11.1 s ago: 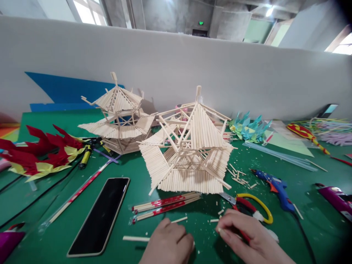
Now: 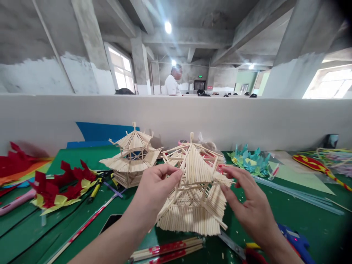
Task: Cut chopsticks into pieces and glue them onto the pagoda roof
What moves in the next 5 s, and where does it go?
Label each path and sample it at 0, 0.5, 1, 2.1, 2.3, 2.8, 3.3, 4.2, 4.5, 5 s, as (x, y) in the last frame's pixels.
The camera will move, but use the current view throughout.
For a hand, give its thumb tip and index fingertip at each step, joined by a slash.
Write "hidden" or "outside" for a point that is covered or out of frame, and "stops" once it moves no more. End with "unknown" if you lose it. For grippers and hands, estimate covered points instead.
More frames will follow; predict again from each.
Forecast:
short cut chopstick piece: (181, 172) (186, 164) (187, 162) (187, 162) (187, 161) hidden hidden (184, 164) (182, 166) (182, 163)
left hand: (184, 171)/(184, 178) (186, 167)/(183, 176) (186, 168)/(185, 175) (186, 168)/(185, 173) (187, 167)/(185, 172) (187, 167)/(185, 172) (185, 168)/(184, 172) (181, 170)/(181, 171) (179, 170)/(179, 172) (176, 179)/(185, 175)
right hand: (225, 186)/(223, 170) (201, 182)/(200, 161) (188, 187)/(194, 150) (189, 186)/(192, 155) (188, 186)/(192, 155) (187, 182)/(192, 152) (189, 182)/(193, 153) (189, 184)/(192, 155) (184, 184)/(190, 155) (188, 185)/(193, 156)

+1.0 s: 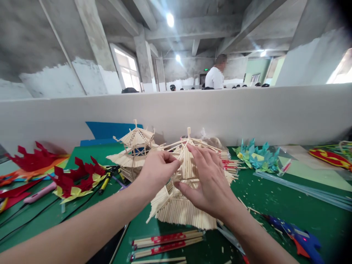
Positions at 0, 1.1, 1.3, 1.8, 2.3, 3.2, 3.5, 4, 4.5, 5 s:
left hand: (180, 163)/(178, 170) (180, 164)/(178, 168) (181, 163)/(178, 167) (182, 162)/(178, 167) (180, 163)/(178, 167) (175, 165)/(175, 166) (173, 166)/(173, 168) (170, 175)/(179, 170) stops

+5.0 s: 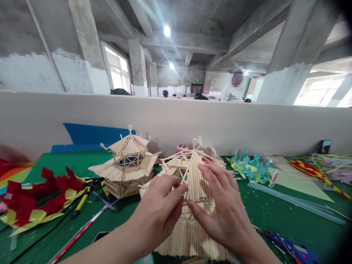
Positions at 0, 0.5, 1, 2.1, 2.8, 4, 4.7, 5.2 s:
short cut chopstick piece: (185, 176) (185, 176) (185, 175) (183, 185) stops
left hand: (177, 198)/(190, 189) (177, 199)/(190, 192) (177, 196)/(191, 191) (169, 203)/(173, 200) (187, 201)/(183, 212) (187, 195)/(183, 210) (189, 193)/(184, 210) (180, 198)/(179, 214)
right hand: (193, 201)/(199, 167) (190, 201)/(197, 167) (192, 199)/(196, 167) (190, 200)/(196, 167) (193, 204)/(192, 175) (187, 207)/(190, 167) (186, 201)/(190, 166) (188, 201)/(186, 184)

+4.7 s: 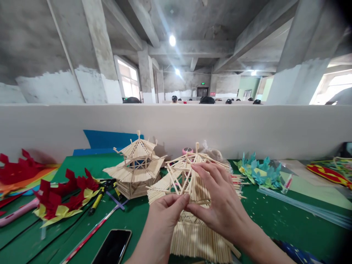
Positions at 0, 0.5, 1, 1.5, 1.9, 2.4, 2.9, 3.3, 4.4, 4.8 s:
short cut chopstick piece: (185, 184) (185, 185) (185, 182) (186, 179) (188, 177) stops
left hand: (191, 193)/(187, 209) (182, 198)/(182, 212) (176, 206)/(190, 192) (173, 197)/(191, 188) (175, 196)/(193, 185) (177, 194)/(194, 185) (178, 194)/(193, 185) (178, 193)/(193, 185) (179, 191)/(196, 182) (179, 191)/(196, 182)
right hand: (189, 200)/(191, 168) (190, 201)/(188, 185) (190, 200)/(187, 183) (194, 208)/(193, 174) (192, 204)/(195, 173) (192, 202)/(195, 172) stops

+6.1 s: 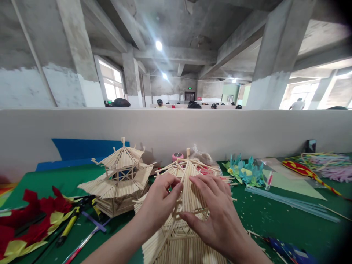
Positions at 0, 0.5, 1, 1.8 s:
short cut chopstick piece: (181, 183) (181, 184) (181, 185) (179, 190)
left hand: (182, 183)/(182, 193) (182, 183)/(183, 194) (179, 187)/(184, 196) (177, 194)/(181, 193)
right hand: (185, 213)/(190, 180) (185, 213)/(190, 180) (184, 217)/(190, 181) (186, 197)/(181, 194)

